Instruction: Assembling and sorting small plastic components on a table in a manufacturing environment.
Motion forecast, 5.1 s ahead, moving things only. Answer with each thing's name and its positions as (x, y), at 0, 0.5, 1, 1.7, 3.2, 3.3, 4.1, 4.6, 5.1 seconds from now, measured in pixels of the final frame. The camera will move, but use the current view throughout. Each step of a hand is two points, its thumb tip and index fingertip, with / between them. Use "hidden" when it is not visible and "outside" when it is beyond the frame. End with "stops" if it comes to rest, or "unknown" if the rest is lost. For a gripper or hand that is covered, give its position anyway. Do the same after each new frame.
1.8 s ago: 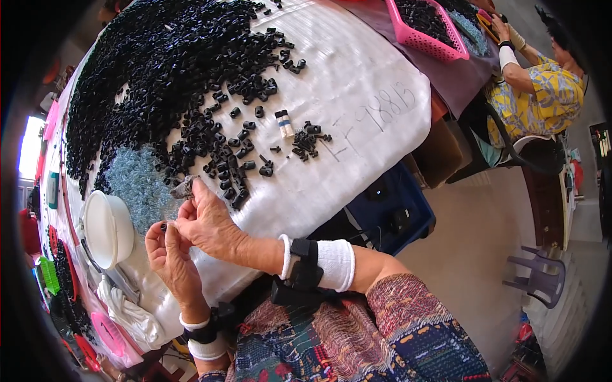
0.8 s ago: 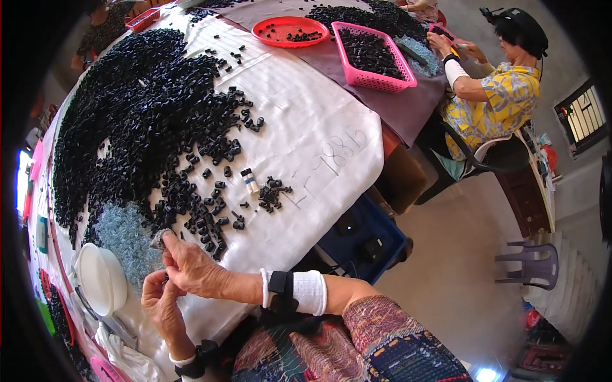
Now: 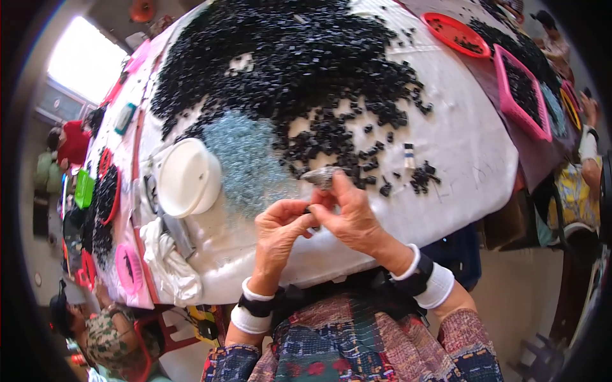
black plastic cap: (308, 209) hidden hidden hidden hidden hidden hidden hidden (290, 229)
left hand: (312, 216)/(309, 206) (294, 220)/(291, 220) (293, 226)/(291, 222) (294, 225)/(291, 218) (273, 230)/(274, 208) (271, 230)/(274, 209) (269, 229)/(277, 210) (289, 235)/(294, 222) (284, 232)/(289, 225)
right hand: (315, 204)/(326, 195) (302, 223)/(303, 215) (300, 225)/(302, 216) (305, 216)/(309, 208) (295, 235)/(287, 223) (295, 238)/(293, 229) (301, 240)/(302, 233) (317, 235)/(312, 222) (342, 181)/(335, 171)

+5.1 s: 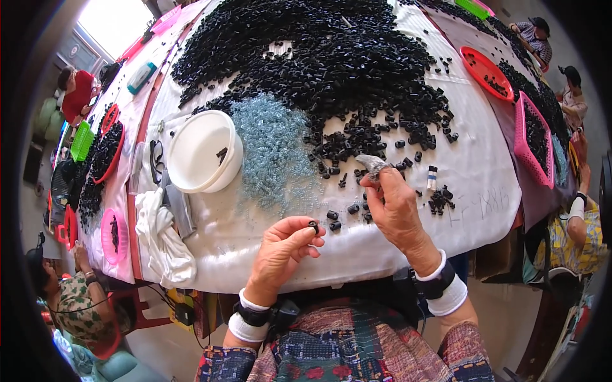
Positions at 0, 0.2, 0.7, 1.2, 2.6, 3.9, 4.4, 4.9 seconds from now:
black plastic cap: (314, 226) (312, 228) (321, 225) (321, 225) (324, 225) (317, 230) (316, 230) (308, 211)
left hand: (307, 228)/(312, 222) (306, 231)/(312, 223) (314, 229)/(320, 219) (318, 229)/(321, 223) (319, 228)/(323, 222) (311, 234)/(315, 226) (311, 232)/(315, 225) (304, 213)/(307, 209)
right hand: (373, 189)/(370, 179) (358, 185)/(350, 176) (350, 190)/(340, 178) (343, 196)/(338, 189) (433, 203)/(430, 191) (384, 187)/(377, 176) (387, 179)/(379, 161) (350, 173)/(336, 156)

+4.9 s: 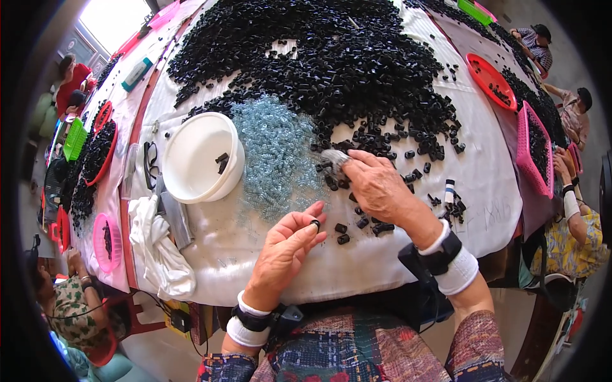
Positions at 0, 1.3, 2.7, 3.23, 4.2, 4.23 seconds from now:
black plastic cap: (316, 224) (305, 231) (342, 246) (348, 239) stops
left hand: (311, 226)/(315, 222) (297, 232)/(301, 227) (340, 253)/(341, 239) (344, 246)/(345, 234) (345, 240)/(350, 236) (345, 239)/(350, 235)
right hand: (357, 182)/(344, 165) (362, 203)/(357, 194) (356, 237)/(349, 228) (358, 233)/(360, 214) (357, 233)/(362, 222) (358, 232)/(363, 223)

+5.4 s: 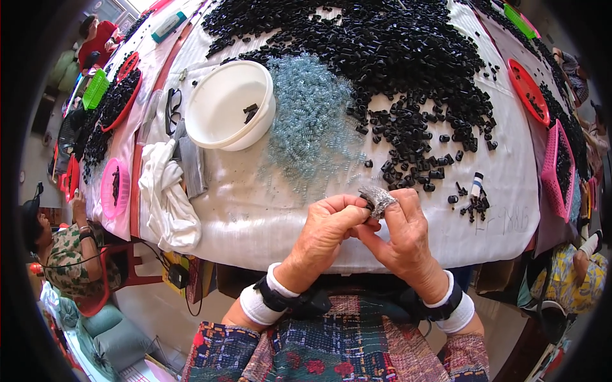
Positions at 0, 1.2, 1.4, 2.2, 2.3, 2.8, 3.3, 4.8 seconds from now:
black plastic cap: (369, 207) (379, 213) (351, 193) (231, 116) (213, 110) (220, 113) stops
black plastic cap: hidden hidden hidden hidden hidden hidden (358, 199) (340, 187)
left hand: (363, 207)/(370, 204) (370, 214)/(377, 215) (366, 216)/(371, 213) (212, 120)/(237, 123) (196, 114)/(220, 113) (291, 180)/(303, 177) (346, 200)/(346, 197) (337, 188)/(341, 184)
right hand: (366, 224)/(376, 205) (371, 226)/(386, 210) (367, 226)/(380, 214) (403, 192)/(411, 171) (401, 189)/(406, 173) (385, 185)/(383, 172) (363, 208)/(361, 188) (375, 179)/(380, 150)

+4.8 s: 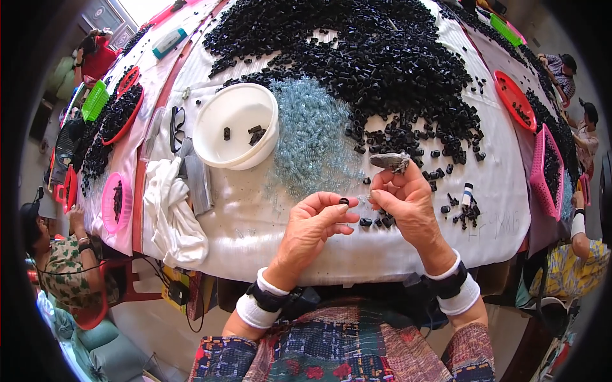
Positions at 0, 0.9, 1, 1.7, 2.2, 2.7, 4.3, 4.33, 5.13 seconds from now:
black plastic cap: (343, 202) (363, 211) (364, 211) (359, 215) (360, 218) (359, 215) (350, 203) (353, 203) (368, 214)
left hand: (341, 204)/(344, 200) (365, 220)/(363, 206) (364, 220)/(362, 206) (359, 223)/(358, 209) (359, 225)/(359, 212) (357, 224)/(356, 209) (349, 209)/(348, 200) (351, 210)/(350, 200) (365, 223)/(365, 210)
right hand: (375, 193)/(379, 167) (373, 210)/(384, 183) (374, 213)/(383, 186) (372, 215)/(374, 190) (371, 214)/(372, 195) (388, 197)/(392, 180) (370, 198)/(369, 188) (370, 201)/(368, 191) (384, 208)/(392, 192)

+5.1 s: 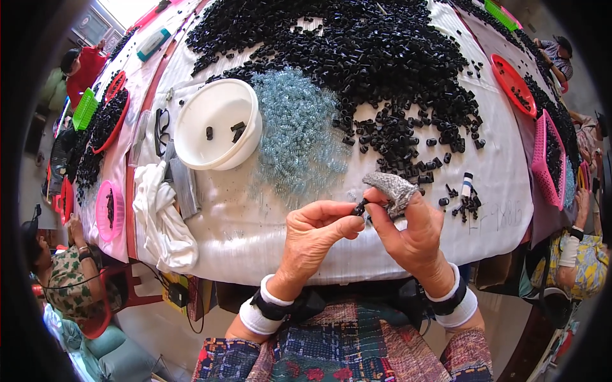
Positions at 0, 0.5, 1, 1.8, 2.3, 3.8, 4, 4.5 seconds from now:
left hand: (354, 221)/(355, 207) (356, 223)/(354, 207) (354, 227)/(353, 216) (345, 204)/(348, 200) (347, 206)/(351, 201) (352, 206)/(358, 206) (351, 208)/(358, 208) (349, 212)/(355, 214)
right hand: (374, 205)/(381, 189) (373, 218)/(372, 197) (370, 223)/(368, 217) (352, 224)/(366, 197) (353, 221)/(362, 205) (353, 223)/(364, 209) (352, 224)/(363, 211) (355, 223)/(366, 214)

